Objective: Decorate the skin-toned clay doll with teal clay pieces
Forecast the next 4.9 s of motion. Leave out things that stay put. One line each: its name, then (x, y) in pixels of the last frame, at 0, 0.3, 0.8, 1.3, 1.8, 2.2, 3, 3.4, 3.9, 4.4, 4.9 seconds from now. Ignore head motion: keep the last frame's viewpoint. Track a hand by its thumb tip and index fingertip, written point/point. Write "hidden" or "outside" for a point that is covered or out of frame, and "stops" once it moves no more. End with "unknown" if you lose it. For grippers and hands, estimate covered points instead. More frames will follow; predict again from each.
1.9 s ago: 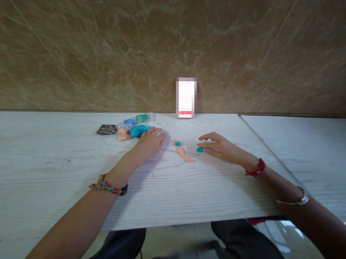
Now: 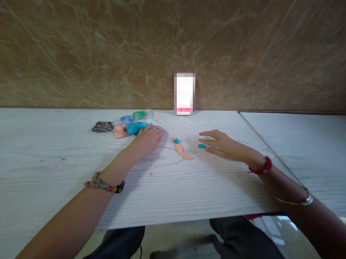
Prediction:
right hand: (204, 150)/(197, 143) (206, 150)/(198, 144) (206, 148)/(198, 142) (206, 151)/(197, 140) (204, 158)/(196, 145) (203, 159)/(194, 142) (208, 164)/(196, 144) (210, 168)/(198, 149) (199, 150)/(193, 147) (202, 141)/(199, 145) (202, 143)/(198, 139)

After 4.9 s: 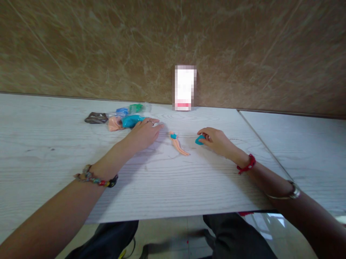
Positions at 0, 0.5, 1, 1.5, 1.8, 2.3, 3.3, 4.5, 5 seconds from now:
left hand: (158, 131)/(163, 127) (178, 149)/(180, 151) (187, 155)/(179, 151) (186, 149)/(181, 149) (184, 152)/(181, 151) (175, 157)/(173, 161) (181, 161)/(174, 165) (176, 155)/(173, 161) (176, 153)/(170, 158)
right hand: (200, 140)/(196, 136) (190, 152)/(186, 151) (188, 151)/(186, 156) (191, 150)/(189, 155) (192, 151)/(187, 155) (188, 151)/(188, 157) (184, 151)/(189, 159) (182, 149)/(186, 154) (181, 146)/(184, 151)

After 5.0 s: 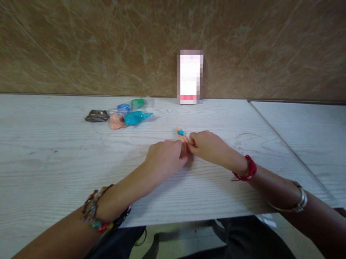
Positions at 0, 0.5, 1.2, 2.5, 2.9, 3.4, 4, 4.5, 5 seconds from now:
skin-toned clay doll with teal top: (185, 141) (185, 140) (186, 142) (185, 148) (187, 147) (187, 148) (187, 145) stops
left hand: (184, 151)/(178, 156) (179, 149)/(172, 157) (184, 154)/(181, 163) (184, 146)/(189, 149) (185, 146)/(188, 149) (186, 147)/(189, 150) (175, 133)/(173, 126) (169, 129)/(171, 123) (175, 133)/(178, 125)
right hand: (189, 143)/(192, 148) (188, 140)/(195, 146) (193, 146)/(200, 155) (191, 154)/(193, 159) (194, 152)/(193, 155) (193, 152)/(196, 157) (205, 134)/(209, 141) (209, 138)/(206, 134) (201, 137)/(201, 130)

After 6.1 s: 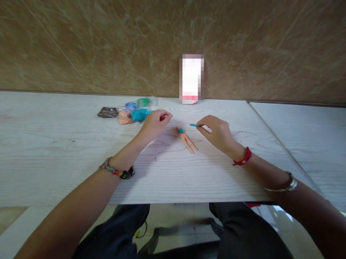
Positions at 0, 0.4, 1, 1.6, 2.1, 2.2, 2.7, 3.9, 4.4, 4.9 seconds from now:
small teal clay piece: (194, 125) (186, 131) (190, 129) (193, 130) (199, 125) (200, 130) (198, 130) hidden hidden (196, 131)
left hand: (172, 117)/(172, 120) (172, 120)/(173, 121) (186, 128)/(185, 133) (188, 129)/(187, 133) (183, 125)/(184, 126) (181, 125)/(183, 125) (181, 127)/(183, 127) (177, 125)/(181, 126) stops
right hand: (197, 127)/(195, 129) (190, 133)/(188, 138) (195, 132)/(189, 135) (189, 136)/(187, 127) (196, 128)/(194, 128) (197, 130)/(195, 130) (195, 129)/(193, 130) (195, 129)/(193, 132) (196, 141)/(190, 132) (197, 134)/(191, 130)

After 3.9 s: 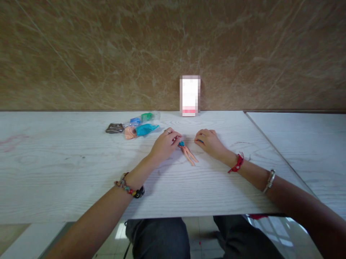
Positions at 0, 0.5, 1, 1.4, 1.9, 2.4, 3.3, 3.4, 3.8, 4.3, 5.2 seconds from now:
left hand: (179, 138)/(182, 139) (178, 138)/(181, 139) (178, 139)/(181, 139) (179, 139)/(182, 140) (187, 145)/(189, 141) (192, 149)/(194, 144) (176, 130)/(177, 135) (176, 130)/(176, 134) (176, 133)/(177, 137) stops
right hand: (195, 141)/(194, 144) (197, 153)/(191, 144) (198, 146)/(192, 142) (197, 156)/(191, 145) (203, 146)/(198, 144) (202, 145)/(197, 142) (192, 147)/(191, 145) (192, 145)/(191, 145) (198, 147)/(192, 149) (198, 142)/(193, 135) (202, 144)/(197, 145)

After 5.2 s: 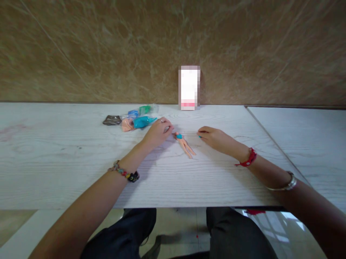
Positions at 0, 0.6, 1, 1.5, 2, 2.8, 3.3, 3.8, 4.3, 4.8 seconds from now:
small teal clay piece: (201, 136) (201, 133) (200, 140) hidden hidden (203, 137) (203, 140) (203, 144) (203, 140) (202, 140)
right hand: (200, 137)/(195, 138) (201, 133)/(197, 136) (200, 147)/(193, 139) (199, 148)/(191, 137) (202, 148)/(193, 135) (199, 139)/(197, 140) (199, 147)/(193, 136) (200, 156)/(195, 140) (205, 140)/(198, 138) (200, 138)/(196, 139)

